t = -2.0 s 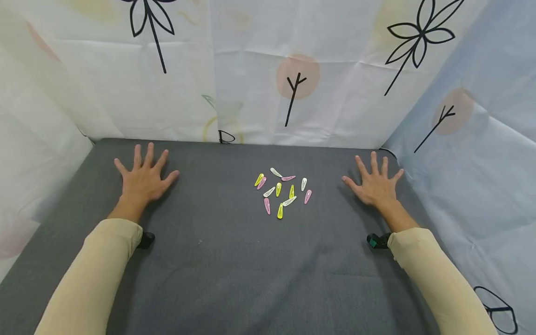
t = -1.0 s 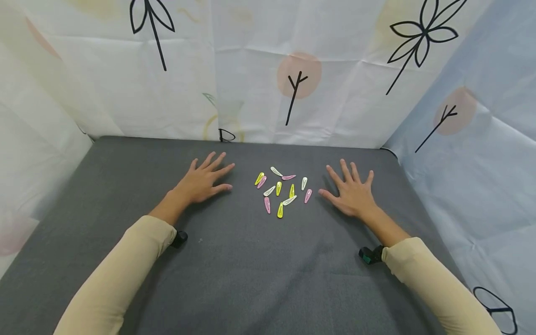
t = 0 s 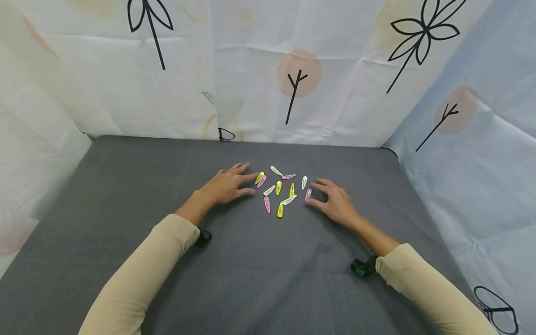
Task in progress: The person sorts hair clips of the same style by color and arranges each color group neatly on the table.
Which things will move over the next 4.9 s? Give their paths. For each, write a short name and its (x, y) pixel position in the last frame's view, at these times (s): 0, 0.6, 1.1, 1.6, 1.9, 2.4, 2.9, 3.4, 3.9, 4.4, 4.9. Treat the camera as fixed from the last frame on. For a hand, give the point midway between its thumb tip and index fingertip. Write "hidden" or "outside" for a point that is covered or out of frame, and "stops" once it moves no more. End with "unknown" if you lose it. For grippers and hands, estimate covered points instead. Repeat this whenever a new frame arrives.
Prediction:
pink hair clip: (262, 181) (262, 181) (262, 181) (262, 181) (262, 182) (262, 181) (242, 182) (210, 183) (202, 187) stops
left hand: (255, 183) (261, 181) (262, 181) (262, 180) (262, 181) (262, 181) (242, 183) (209, 184) (202, 188) stops

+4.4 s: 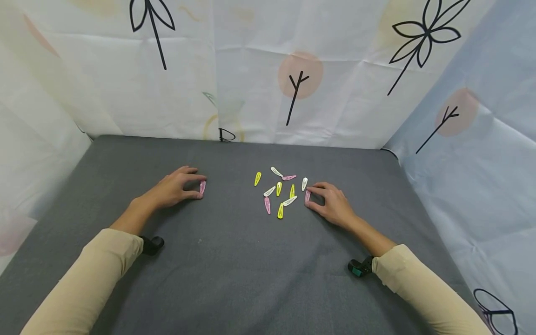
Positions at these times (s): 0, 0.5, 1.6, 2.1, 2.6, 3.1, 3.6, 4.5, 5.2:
pink hair clip: (307, 197) (307, 196) (306, 196) (281, 194) (245, 195) (228, 189) (220, 187) (214, 187) (214, 188)
right hand: (306, 197) (306, 197) (303, 198) (278, 196) (241, 198) (224, 191) (216, 187) (209, 187) (210, 187)

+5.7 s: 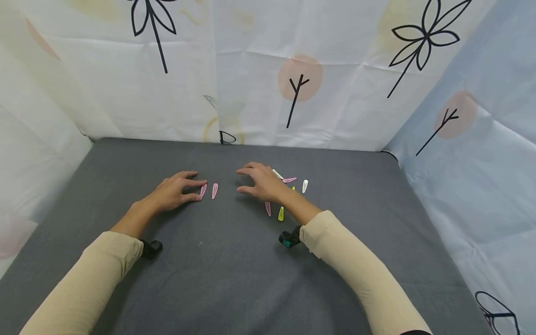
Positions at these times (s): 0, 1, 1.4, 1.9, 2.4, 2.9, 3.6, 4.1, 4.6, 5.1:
pink hair clip: (289, 180) (289, 180) (289, 180) (289, 179) (289, 179) (288, 179) (291, 178) (269, 178) (240, 189) (226, 190)
right hand: (236, 181) (292, 180) (293, 182) (294, 188) (290, 180) (288, 179) (289, 179) (266, 179) (237, 191) (221, 192)

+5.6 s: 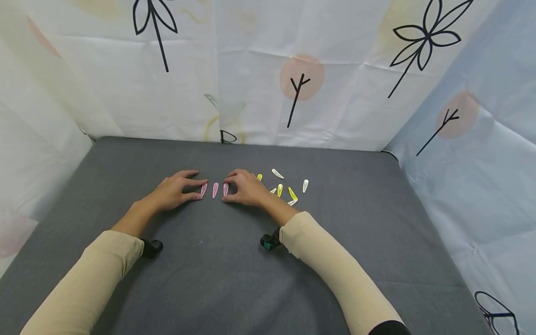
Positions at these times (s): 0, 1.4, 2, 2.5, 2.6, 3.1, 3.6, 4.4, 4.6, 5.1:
pink hair clip: (268, 207) (268, 207) (268, 207) (269, 207) (269, 207) (255, 200) (242, 191) (237, 189) stops
right hand: (221, 192) (267, 209) (266, 209) (266, 210) (266, 210) (252, 201) (238, 193) (234, 191) (234, 191) (252, 188)

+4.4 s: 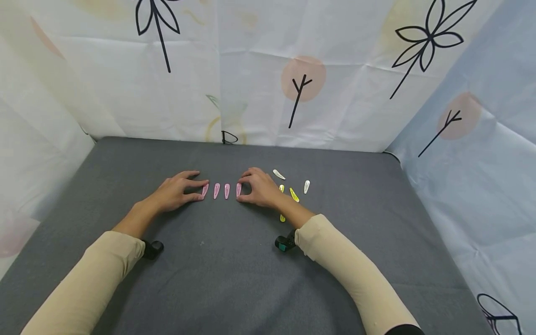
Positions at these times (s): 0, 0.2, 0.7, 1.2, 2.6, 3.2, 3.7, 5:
right hand: (235, 192) (236, 192) (253, 188) (286, 182) (304, 186) stops

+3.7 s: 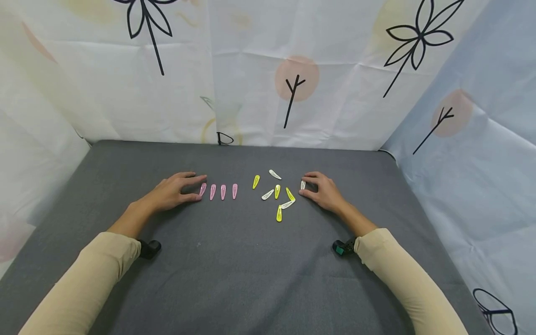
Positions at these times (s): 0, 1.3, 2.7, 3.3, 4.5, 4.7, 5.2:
white hair clip: (267, 195) (268, 194) (265, 198) (265, 197) (217, 204) (206, 208) (196, 209)
left hand: (201, 187) (264, 197) (261, 190) (267, 199) (216, 208) (205, 212) (194, 211)

